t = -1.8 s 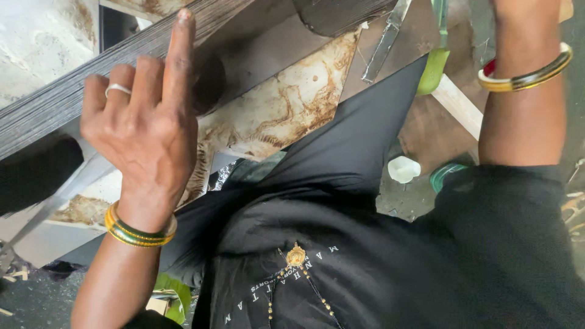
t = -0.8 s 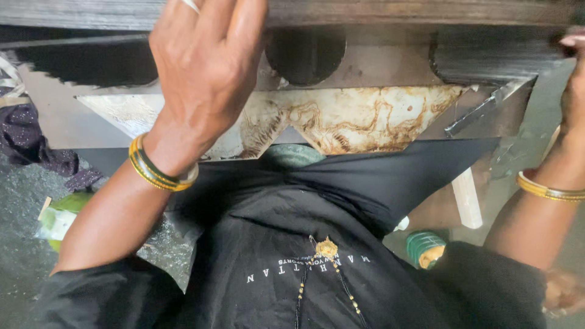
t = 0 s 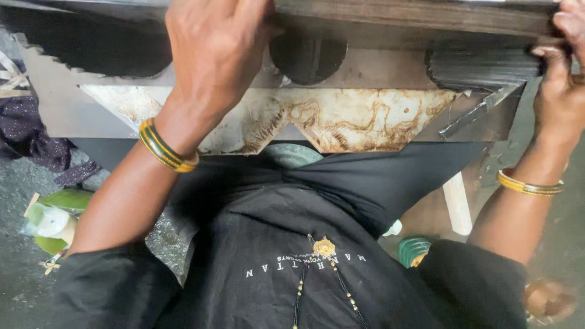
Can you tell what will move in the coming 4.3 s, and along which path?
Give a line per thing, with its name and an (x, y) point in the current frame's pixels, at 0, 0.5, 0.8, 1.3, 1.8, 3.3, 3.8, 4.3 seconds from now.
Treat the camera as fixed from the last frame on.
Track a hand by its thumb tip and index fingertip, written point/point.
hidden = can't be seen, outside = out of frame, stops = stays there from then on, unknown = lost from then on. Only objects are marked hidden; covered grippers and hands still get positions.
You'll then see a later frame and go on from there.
long thin olive-brown sheet: (329, 26) (299, 41) (292, 87) (314, 78) (342, 49) (379, 54) (346, 55) (306, 37)
left hand: (263, 33)/(259, 15) (254, 48)/(253, 38) (274, 106)/(269, 112) (285, 74)/(284, 65) (278, 47)/(268, 53) (273, 52)/(276, 57) (282, 39)/(283, 38) (272, 35)/(276, 34)
right hand: (550, 51)/(554, 28) (529, 58)/(536, 41) (529, 69)/(533, 71) (538, 84)/(550, 80) (554, 94)/(582, 89) (572, 83)/(565, 76) (548, 76)/(556, 75) (571, 55)/(578, 50)

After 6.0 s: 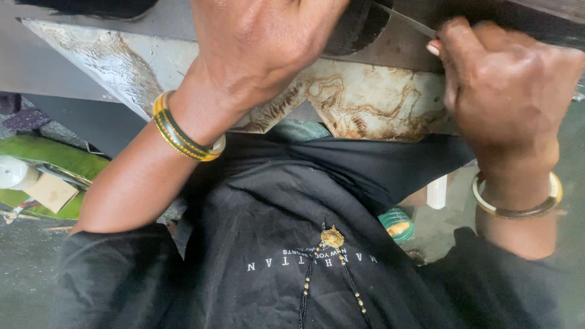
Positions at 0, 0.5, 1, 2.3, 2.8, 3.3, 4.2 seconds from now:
small steel knife with dark handle: (428, 32) (419, 31) (433, 56) (453, 79) (448, 84) (416, 33) outside
right hand: (449, 59)/(466, 69) (444, 52)/(446, 55) (436, 69)/(446, 60) (458, 94)/(460, 85) (451, 94)/(455, 82) (437, 50)/(439, 50) outside

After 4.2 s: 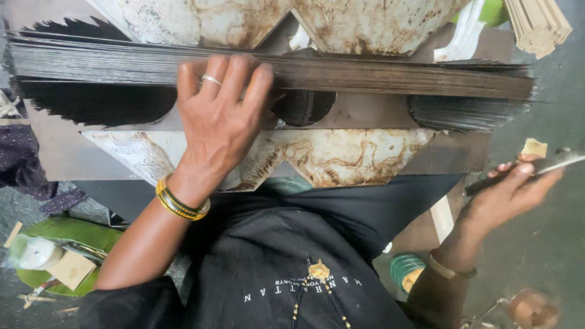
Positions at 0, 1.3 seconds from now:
small steel knife with dark handle: (535, 168) (462, 166)
left hand: (259, 87)/(260, 71) (273, 95)/(283, 25)
right hand: (519, 158)/(544, 141) (402, 97)/(369, 86)

